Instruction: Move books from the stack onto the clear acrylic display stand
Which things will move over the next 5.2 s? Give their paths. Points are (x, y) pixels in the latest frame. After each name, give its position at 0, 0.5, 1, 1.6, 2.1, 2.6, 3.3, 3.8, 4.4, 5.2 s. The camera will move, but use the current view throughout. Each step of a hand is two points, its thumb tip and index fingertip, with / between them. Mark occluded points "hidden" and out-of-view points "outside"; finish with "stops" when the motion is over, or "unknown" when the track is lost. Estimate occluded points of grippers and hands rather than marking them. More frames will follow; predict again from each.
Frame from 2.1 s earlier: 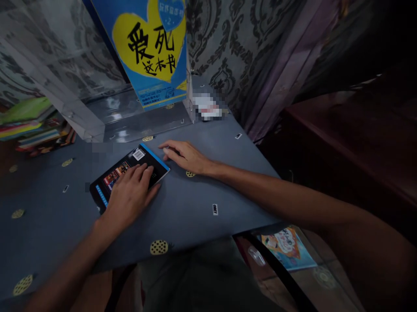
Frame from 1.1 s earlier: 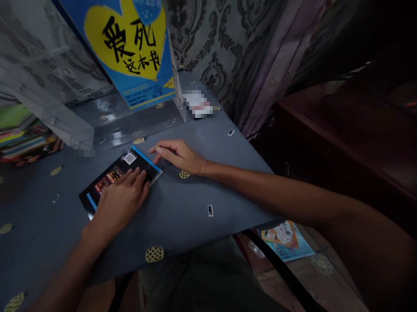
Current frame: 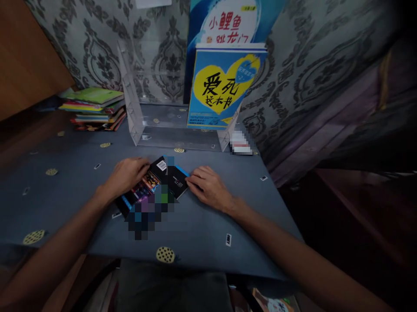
blue Earth book with black back cover: (152, 190) (165, 210) (167, 228) (167, 248) (180, 161) (173, 190) stops
left hand: (149, 166)/(152, 168) (152, 186)/(159, 180) (134, 268)/(148, 205) (139, 237)/(153, 211) (168, 171)/(168, 168) unknown
right hand: (187, 182)/(186, 184) (188, 186)/(182, 179) (191, 215)/(185, 197) (201, 259)/(189, 218) (196, 185)/(204, 193) (187, 212)/(192, 221) (191, 189)/(183, 176) (213, 166)/(203, 159) (219, 163)/(211, 161) (211, 172)/(206, 174)

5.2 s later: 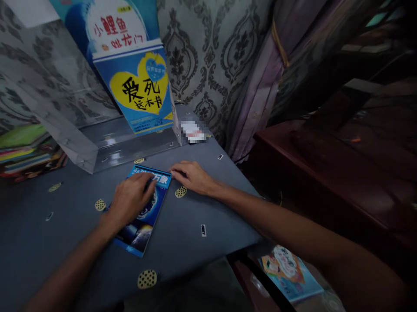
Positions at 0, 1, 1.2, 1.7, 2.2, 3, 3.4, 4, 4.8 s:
blue Earth book with black back cover: (139, 206) (137, 208) (142, 204) (144, 198) (146, 169) (147, 169) (147, 171) (146, 171) (145, 161)
left hand: (154, 180)/(153, 180) (127, 172)/(129, 174) (126, 169)/(130, 170) (119, 165)/(125, 162) unknown
right hand: (171, 172)/(168, 175) (165, 183)/(163, 176) (165, 180)/(168, 162) (158, 198)/(158, 195) (161, 166)/(160, 166) (169, 174)/(168, 174) (172, 176)/(168, 174) (172, 174)/(168, 171) (172, 165)/(165, 158)

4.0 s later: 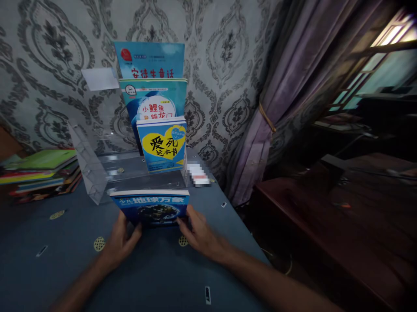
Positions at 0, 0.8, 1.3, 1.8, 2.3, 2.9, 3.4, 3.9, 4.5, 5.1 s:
blue Earth book with black back cover: (154, 211) (155, 201) (162, 191) (169, 203) (170, 204) (171, 205) (172, 197) (167, 169) (166, 163) (167, 167)
left hand: (139, 222)/(137, 208) (143, 212)/(140, 199) (151, 198)/(150, 194) (154, 206)/(157, 198) (155, 210)/(156, 199) (152, 205)/(155, 198) (154, 204)/(156, 190) (151, 179)/(151, 173) (148, 172)/(148, 173) (151, 174)/(149, 173)
right hand: (179, 219)/(175, 216) (180, 209)/(174, 201) (187, 195)/(181, 188) (189, 202)/(183, 189) (189, 202)/(182, 190) (190, 201)/(183, 188) (189, 198)/(183, 183) (186, 173)/(184, 172) (184, 168)/(182, 167) (186, 168)/(183, 161)

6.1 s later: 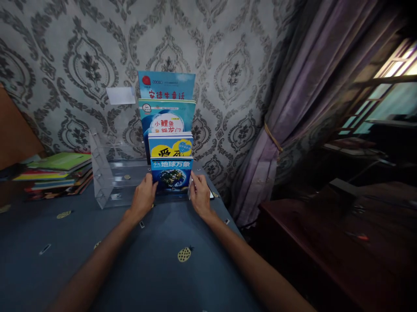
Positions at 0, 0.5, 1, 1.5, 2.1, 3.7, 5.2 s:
blue Earth book with black back cover: (172, 177) (172, 176) (172, 176) (172, 178) (174, 186) (177, 183) (177, 183)
left hand: (155, 182)/(154, 183) (155, 182)/(154, 183) (155, 184)/(152, 183) (156, 183)/(150, 182) (156, 189)/(151, 188) (74, 170)/(68, 171) unknown
right hand: (193, 182)/(187, 170) (193, 189)/(189, 169) (194, 192)/(190, 171) (191, 193)/(192, 173) (187, 193)/(189, 178) (186, 212)/(188, 197) (185, 213)/(184, 203)

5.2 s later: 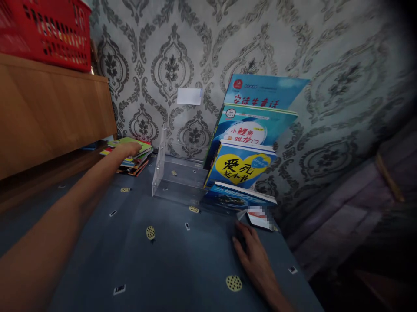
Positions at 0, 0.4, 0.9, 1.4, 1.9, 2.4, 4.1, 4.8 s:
green book with illustrated girl on cover: hidden (129, 145) (128, 146) (125, 155) (121, 166) (111, 204) (183, 286) (192, 287)
right hand: (235, 235)/(233, 222) (235, 236)/(232, 222) (235, 234)/(231, 222) (234, 234)/(229, 223) (233, 235)/(227, 224) (231, 235)/(226, 226) (212, 282)/(215, 279) (189, 284)/(181, 280)

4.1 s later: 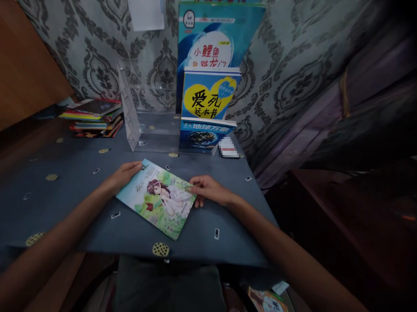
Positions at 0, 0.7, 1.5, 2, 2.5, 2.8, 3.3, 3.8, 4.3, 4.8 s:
green book with illustrated girl on cover: (158, 197) (166, 198) (166, 198) (167, 194) (165, 191) stops
left hand: (148, 165)/(147, 169) (160, 173)/(166, 169) (154, 174)/(162, 168) (170, 234)/(183, 207) (166, 228)/(178, 199) (166, 227)/(177, 199) (174, 225)/(178, 195) (153, 185)/(161, 176) stops
right hand: (184, 192)/(190, 194) (168, 198)/(164, 199) (183, 177)/(178, 169) (186, 174)/(181, 168) (174, 196)/(177, 173) (169, 222)/(176, 178) (184, 176)/(189, 161) (133, 256)/(134, 219) (168, 260)/(169, 214) (177, 182)/(178, 166)

